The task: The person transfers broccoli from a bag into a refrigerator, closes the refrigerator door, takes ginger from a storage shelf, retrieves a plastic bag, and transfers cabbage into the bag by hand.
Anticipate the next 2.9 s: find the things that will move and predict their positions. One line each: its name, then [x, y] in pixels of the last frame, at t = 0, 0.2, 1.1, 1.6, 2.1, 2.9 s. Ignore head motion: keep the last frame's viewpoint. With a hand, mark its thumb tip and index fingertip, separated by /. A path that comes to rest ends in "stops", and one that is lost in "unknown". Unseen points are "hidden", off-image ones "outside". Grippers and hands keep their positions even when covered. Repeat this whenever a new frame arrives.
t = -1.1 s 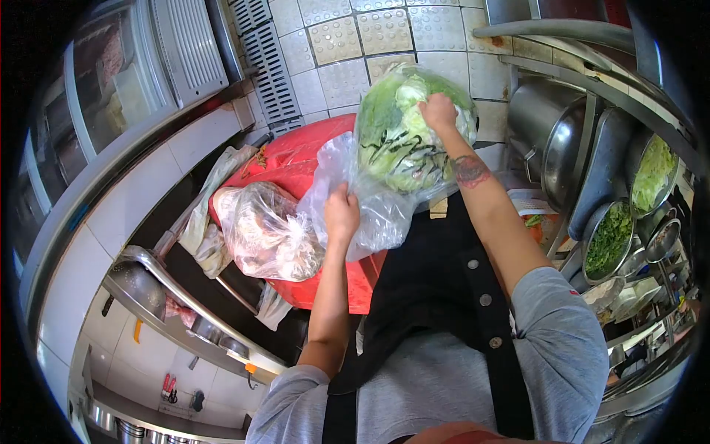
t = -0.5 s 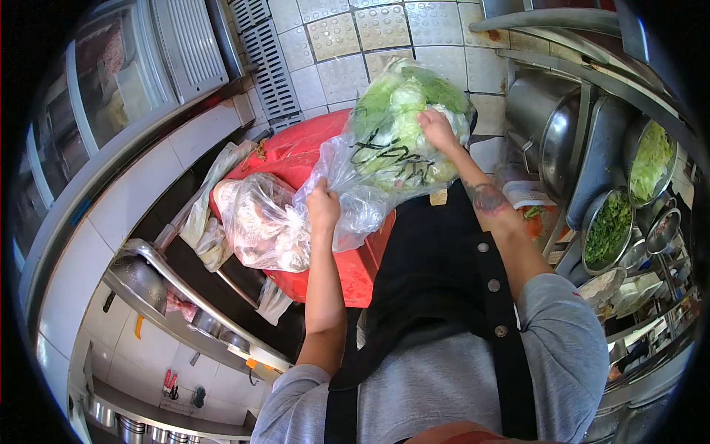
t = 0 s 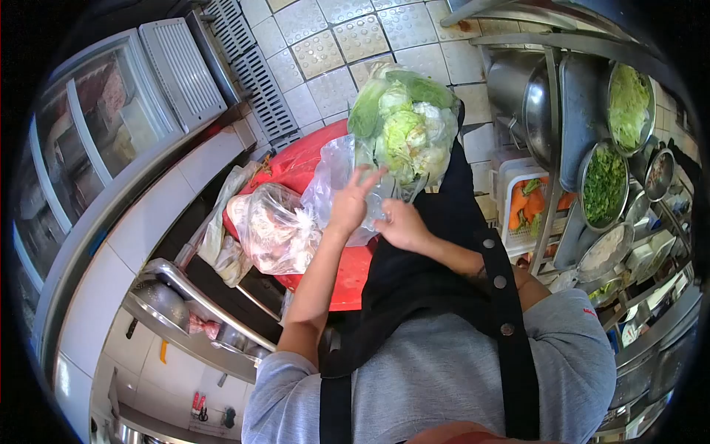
large clear bag of green vegetables: [402, 135] [402, 141] [398, 168] [389, 160] stops
empty translucent plastic bag with blue print: [331, 183] [334, 182] [286, 327] [285, 330] [295, 283] [232, 253]
pale green cabbage head: [405, 135] [405, 135] [405, 135] [405, 135] [398, 146] [427, 136]
left hand: [357, 197]/[373, 180] [349, 224]/[362, 215] [268, 358]/[228, 342] [293, 354]/[248, 368] [263, 357]/[258, 341] [277, 298]/[210, 266]
right hand: [375, 220]/[386, 216] [362, 262]/[369, 257] [399, 299]/[403, 293] [299, 316]/[291, 307] [385, 151]/[369, 135] [445, 144]/[393, 115]

